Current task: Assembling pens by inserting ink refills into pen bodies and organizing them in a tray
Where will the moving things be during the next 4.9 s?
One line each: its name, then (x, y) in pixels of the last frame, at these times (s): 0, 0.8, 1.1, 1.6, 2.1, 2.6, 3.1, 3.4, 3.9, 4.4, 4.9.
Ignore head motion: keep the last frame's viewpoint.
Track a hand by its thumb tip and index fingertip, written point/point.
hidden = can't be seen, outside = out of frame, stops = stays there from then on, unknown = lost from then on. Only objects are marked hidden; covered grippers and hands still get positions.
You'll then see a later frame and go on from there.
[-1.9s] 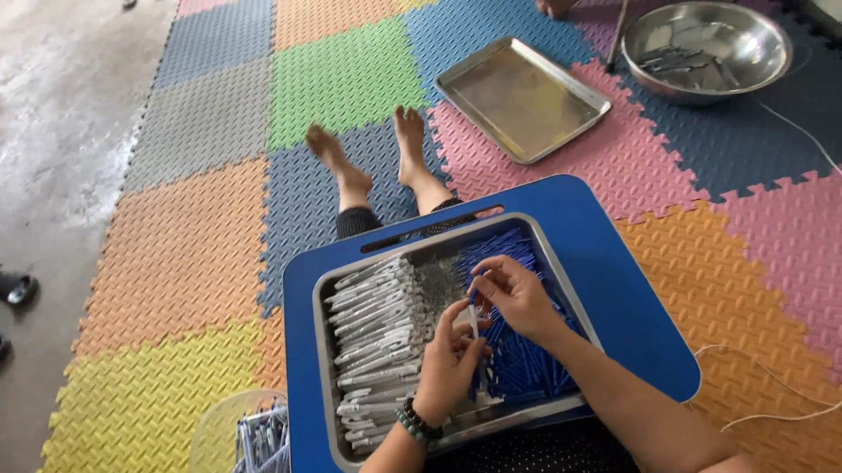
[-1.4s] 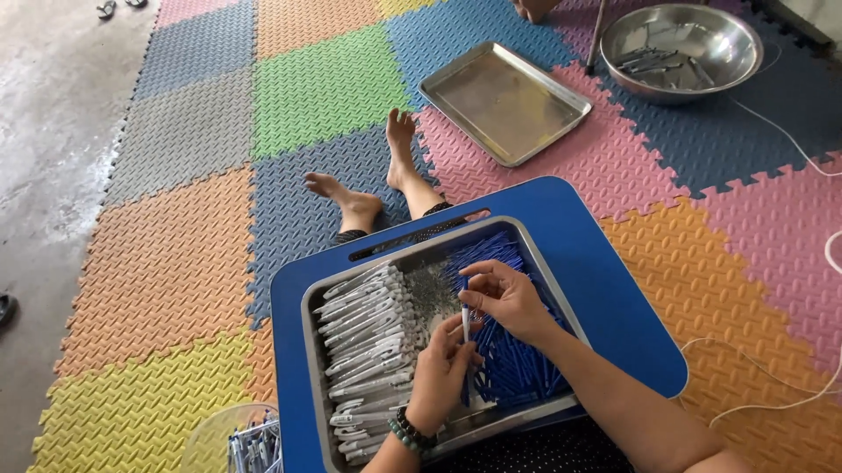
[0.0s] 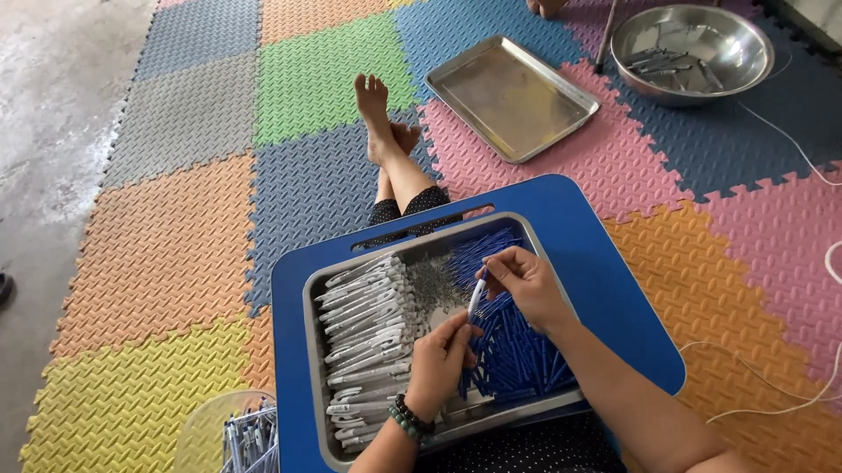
white pen body: (472, 310) (442, 303) (227, 352) hidden hidden hidden hidden hidden hidden hidden hidden
white pen body: hidden hidden hidden hidden hidden hidden hidden (410, 320) (450, 305) (455, 311) (446, 310)
left hand: (468, 334)/(471, 314) (437, 327)/(446, 314) (242, 380)/(229, 365) (235, 396)/(220, 385) (432, 350)/(425, 326) (438, 351)/(433, 319) (415, 338)/(403, 311) (423, 335)/(414, 318) (454, 321)/(450, 298) (457, 326)/(455, 301) (448, 320)/(445, 299)
right hand: (490, 265)/(484, 265) (484, 262)/(475, 260) (465, 314)/(463, 306) (437, 320)/(433, 312) (445, 339)/(426, 318) (452, 332)/(441, 326) (442, 299)/(423, 266) (450, 302)/(449, 301) (463, 265)/(456, 254) (461, 286)/(457, 277) (499, 272)/(499, 266)

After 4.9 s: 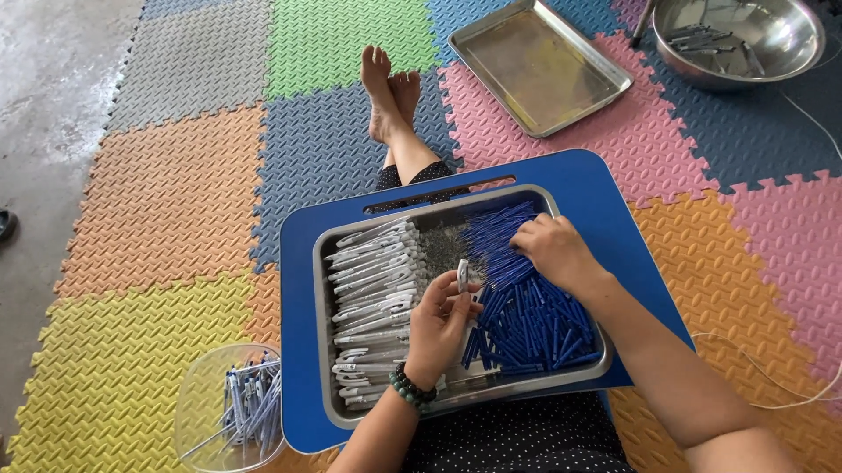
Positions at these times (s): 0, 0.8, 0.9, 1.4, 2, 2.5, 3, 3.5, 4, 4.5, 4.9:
white pen body: (463, 284) (466, 284) (467, 287) (476, 291) (435, 279) (461, 283) (471, 288) stops
left hand: (465, 294)/(462, 273) (466, 298)/(464, 275) (468, 300)/(466, 276) (472, 304)/(474, 280) (444, 292)/(436, 270) (462, 297)/(459, 275) (471, 300)/(472, 277) (473, 303)/(475, 280) (473, 304)/(473, 281) stops
right hand: (516, 251)/(518, 245) (517, 248)/(510, 251) (516, 249)/(510, 251) (498, 225)/(486, 231) (452, 318)/(461, 321) (491, 247)/(488, 247) (489, 255)/(491, 260) (496, 242)/(488, 237) (490, 247)/(480, 254) (484, 255)/(482, 268) (482, 254)/(490, 275)

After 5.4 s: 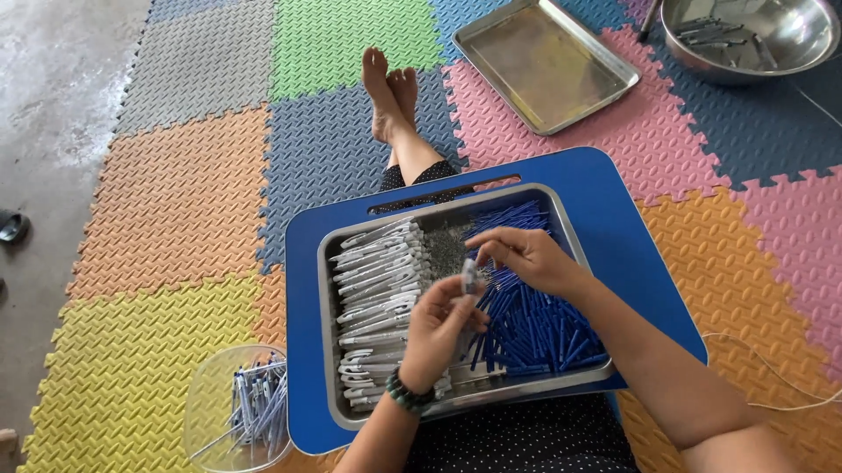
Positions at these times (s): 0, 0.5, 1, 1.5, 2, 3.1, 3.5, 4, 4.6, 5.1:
white pen body: (470, 282) (191, 356) hidden hidden hidden hidden hidden hidden hidden hidden
white pen body: hidden hidden hidden (392, 309) (395, 298) (476, 292) (462, 291) (458, 289) (463, 292) (473, 296)
thin blue ink refill: hidden hidden hidden hidden hidden hidden hidden (521, 236) (493, 257) (482, 269)
left hand: (471, 297)/(474, 277) (208, 367)/(186, 350) (347, 319)/(344, 299) (387, 325)/(389, 317) (397, 314)/(393, 297) (480, 310)/(476, 275) (470, 311)/(459, 277) (464, 304)/(461, 280) (467, 307)/(467, 279) (474, 313)/(478, 290)
right hand: (488, 244)/(469, 244) (473, 278)/(480, 268) (477, 279)/(477, 270) (485, 265)/(469, 249) (489, 255)/(481, 241) (485, 280)/(478, 267) (521, 240)/(514, 230) (533, 238)/(524, 228) (526, 253)/(511, 244) (500, 257)/(487, 249)

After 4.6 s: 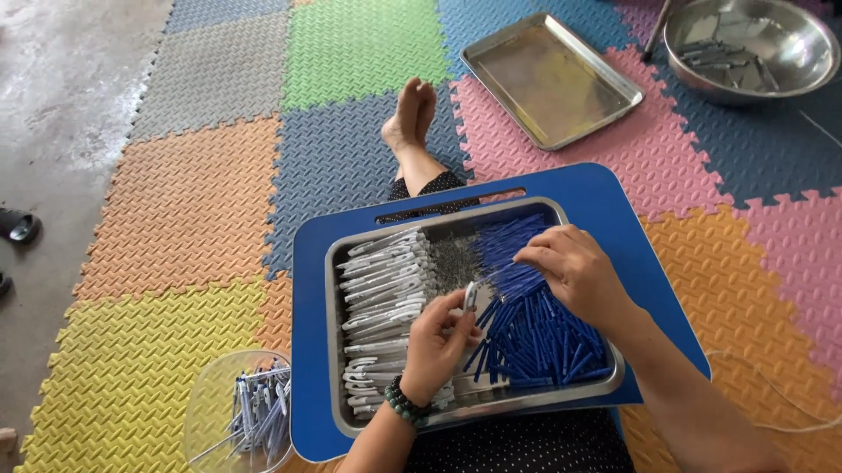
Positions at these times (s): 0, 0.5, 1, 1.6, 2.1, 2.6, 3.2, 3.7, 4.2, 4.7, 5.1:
white pen body: (470, 304) (480, 308) (457, 300) (455, 300) (463, 303) (469, 308) (476, 306) (479, 304) (483, 293) (483, 297) hidden
left hand: (473, 319)/(474, 291) (480, 325)/(485, 302) (462, 315)/(459, 289) (463, 316)/(457, 288) (469, 320)/(454, 276) (474, 322)/(469, 283) (479, 325)/(480, 295) (477, 323)/(482, 297) (478, 325)/(484, 309) (476, 327)/(483, 309) (382, 320)/(387, 300)
right hand: (532, 266)/(518, 257) (506, 269)/(494, 262) (492, 303)/(479, 299) (491, 315)/(492, 313) (497, 278)/(486, 269) (492, 289)/(480, 283) (481, 283)/(478, 262) (484, 284)/(479, 267) (494, 259)/(486, 261) (493, 269)/(483, 270) (481, 273)/(484, 267)

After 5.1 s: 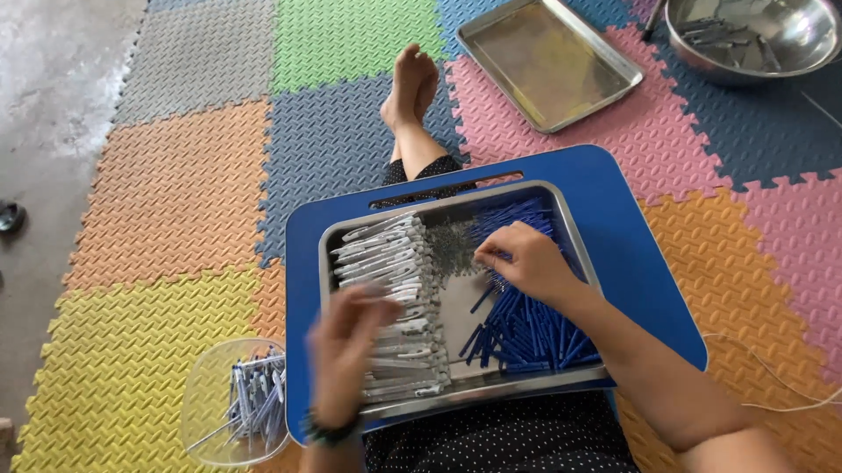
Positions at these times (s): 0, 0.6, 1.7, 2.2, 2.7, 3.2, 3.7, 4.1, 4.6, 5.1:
white pen body: hidden hidden hidden (385, 306) (426, 292) (467, 290) (468, 285) (477, 289) (483, 282) (452, 279)
left hand: (379, 307)/(383, 287) (237, 394)/(214, 389) (394, 315)/(393, 302) (361, 327)/(370, 307) (412, 302)/(396, 271) (465, 288)/(451, 261) (472, 296)/(470, 276) (475, 299)/(473, 273) (478, 299)/(475, 273) (449, 279)/(443, 245)
right hand: (480, 260)/(482, 254) (473, 273)/(465, 266) (477, 273)/(469, 260) (484, 269)/(480, 256) (486, 265)/(480, 254) (492, 243)/(488, 240) (472, 272)/(468, 269) (485, 272)/(477, 274) (481, 273)/(475, 270) (497, 256)/(497, 256)

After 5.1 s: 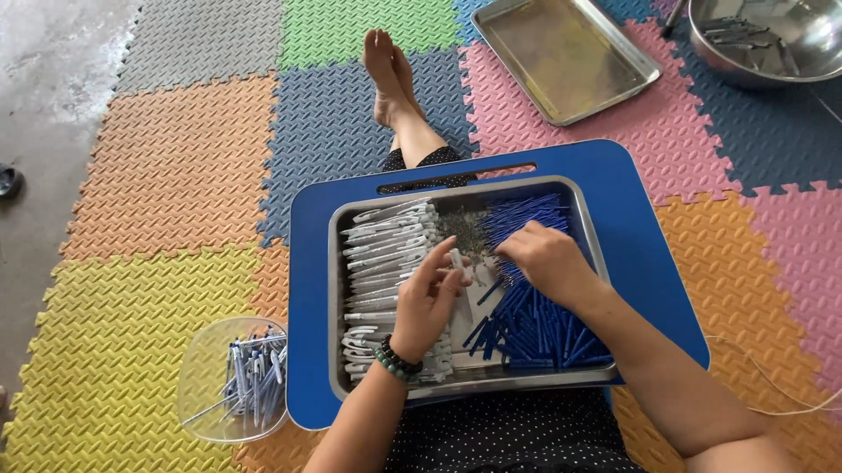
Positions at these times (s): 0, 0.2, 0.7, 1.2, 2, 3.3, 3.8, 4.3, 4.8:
white pen body: (459, 272) (453, 275) (459, 275) (473, 280) (461, 279) (470, 279) (480, 289) (480, 293) (482, 287)
thin blue ink refill: hidden hidden (509, 230) (492, 253) hidden hidden hidden hidden hidden
left hand: (456, 272)/(452, 237) (443, 268)/(445, 237) (457, 279)/(452, 242) (473, 291)/(475, 253) (457, 281)/(448, 237) (470, 288)/(471, 255) (481, 300)/(486, 264) (481, 307)/(488, 275) (479, 299)/(484, 268)
right hand: (503, 251)/(503, 251) (524, 231)/(518, 230) (519, 227)/(511, 228) (525, 225)/(502, 228) (543, 283)/(543, 268) (542, 281)/(536, 265) (515, 240)/(521, 227) (497, 259)/(492, 245) (495, 260)/(495, 247)

